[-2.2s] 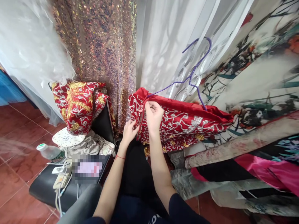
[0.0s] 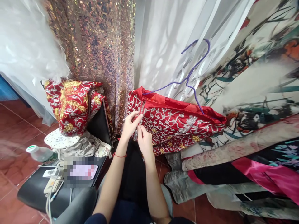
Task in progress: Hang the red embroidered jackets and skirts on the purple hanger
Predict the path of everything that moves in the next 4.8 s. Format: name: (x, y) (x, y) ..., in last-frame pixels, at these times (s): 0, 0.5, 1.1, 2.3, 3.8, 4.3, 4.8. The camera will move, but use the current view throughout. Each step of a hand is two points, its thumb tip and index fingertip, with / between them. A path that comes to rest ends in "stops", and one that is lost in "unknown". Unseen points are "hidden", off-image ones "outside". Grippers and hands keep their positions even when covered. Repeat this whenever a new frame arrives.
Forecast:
left hand: (143, 115)/(142, 115) (136, 123)/(137, 123) (135, 126)/(134, 124) (140, 126)/(139, 126) (139, 105)/(140, 102) (147, 98)/(148, 99) (144, 93)/(144, 97)
right hand: (138, 128)/(135, 133) (138, 139)/(136, 146) (139, 118)/(137, 119) (143, 124)/(143, 112) (145, 110)/(148, 107) (146, 99)/(145, 99) (157, 97)/(155, 100)

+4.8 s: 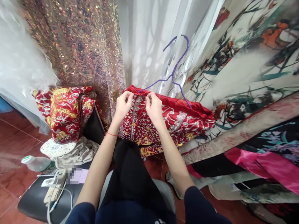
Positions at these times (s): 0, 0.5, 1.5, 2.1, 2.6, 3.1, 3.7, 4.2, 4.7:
red embroidered skirt: (167, 123) (159, 126) (159, 126) (157, 126) (156, 128) (157, 126) (159, 122) (153, 120) (157, 120)
left hand: (134, 93)/(134, 97) (127, 92)/(127, 100) (136, 100)/(134, 102) (124, 92)/(123, 94) (122, 92)/(122, 95) (122, 95)/(122, 97) (132, 94)/(132, 92) (118, 90)/(117, 86) (125, 94)/(122, 95)
right hand: (147, 96)/(145, 99) (143, 105)/(142, 107) (142, 100)/(139, 100) (148, 101)/(147, 102) (147, 105)/(147, 106) (153, 104)/(152, 105) (198, 114)/(200, 112) (191, 100)/(188, 101) (196, 104)/(195, 100)

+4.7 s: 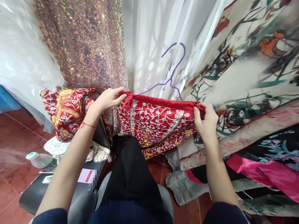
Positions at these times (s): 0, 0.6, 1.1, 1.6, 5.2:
red embroidered skirt: (156, 123) (158, 123) (158, 123) (161, 128) (165, 132)
red and gold embroidered jacket: (68, 112) (68, 112) (68, 112) (68, 112) (121, 95)
left hand: (126, 97)/(123, 98) (126, 91)/(123, 90) (128, 97)/(126, 96) unknown
right hand: (195, 108)/(194, 105) (201, 106)/(199, 107) (192, 110)/(206, 107) (189, 130)/(203, 126) unknown

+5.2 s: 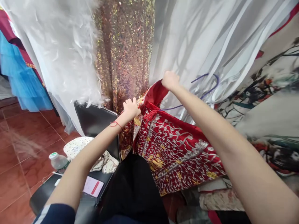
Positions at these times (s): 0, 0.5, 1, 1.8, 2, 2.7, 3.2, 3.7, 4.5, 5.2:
red and gold embroidered jacket: (143, 109) (133, 118) (144, 132) (148, 137) (148, 136) (154, 135) (155, 136) (151, 131) (147, 131) (158, 124)
purple hanger: (202, 96) (202, 96) (202, 96) (202, 96) (202, 96) (200, 103) (197, 104) stops
left hand: (138, 108)/(134, 99) (125, 103)/(125, 104) (167, 134)/(158, 140) (170, 106)/(166, 106) (169, 107)/(162, 108) (182, 108)/(172, 115) (193, 106)/(189, 116) (190, 103)/(176, 111) (170, 115)/(164, 118) (210, 151)/(208, 134)

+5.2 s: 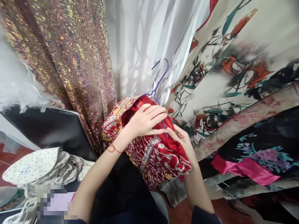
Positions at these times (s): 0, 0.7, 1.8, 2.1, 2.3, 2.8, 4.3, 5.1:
red and gold embroidered jacket: (122, 117) (146, 108) (138, 113) (142, 104) (144, 107) (156, 121) (160, 118) (148, 130)
left hand: (169, 131)/(166, 117) (170, 131)/(163, 117) (132, 128)/(125, 121) (101, 104)/(101, 98) (101, 90)/(101, 88) (120, 97)/(120, 96) (115, 98)/(122, 95) (144, 143)/(144, 146)
right hand: (165, 128)/(160, 127) (186, 154)/(185, 151) (182, 143)/(187, 145) (196, 138)/(201, 142) (205, 144)/(211, 151) (166, 165)/(161, 164) (184, 140)/(181, 140) (177, 145)/(186, 136)

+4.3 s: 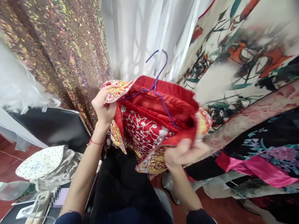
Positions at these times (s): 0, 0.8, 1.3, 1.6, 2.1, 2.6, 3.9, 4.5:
red and gold embroidered jacket: (159, 115) (149, 128) (148, 126) (147, 126) (149, 131) (149, 135) (152, 128) (152, 131)
left hand: (112, 96)/(119, 92) (145, 141)/(145, 144) (143, 131)/(143, 136) (127, 127)/(129, 121) (123, 96)/(114, 104) (124, 104)/(112, 109) (122, 142)/(121, 144) (133, 155)/(132, 154)
right hand: (185, 138)/(182, 137) (178, 142)/(188, 133) (184, 138)/(185, 142) (175, 133)/(188, 122) (183, 118)/(180, 116) (175, 113)/(177, 116) (145, 159)/(144, 162) (135, 161)/(137, 156)

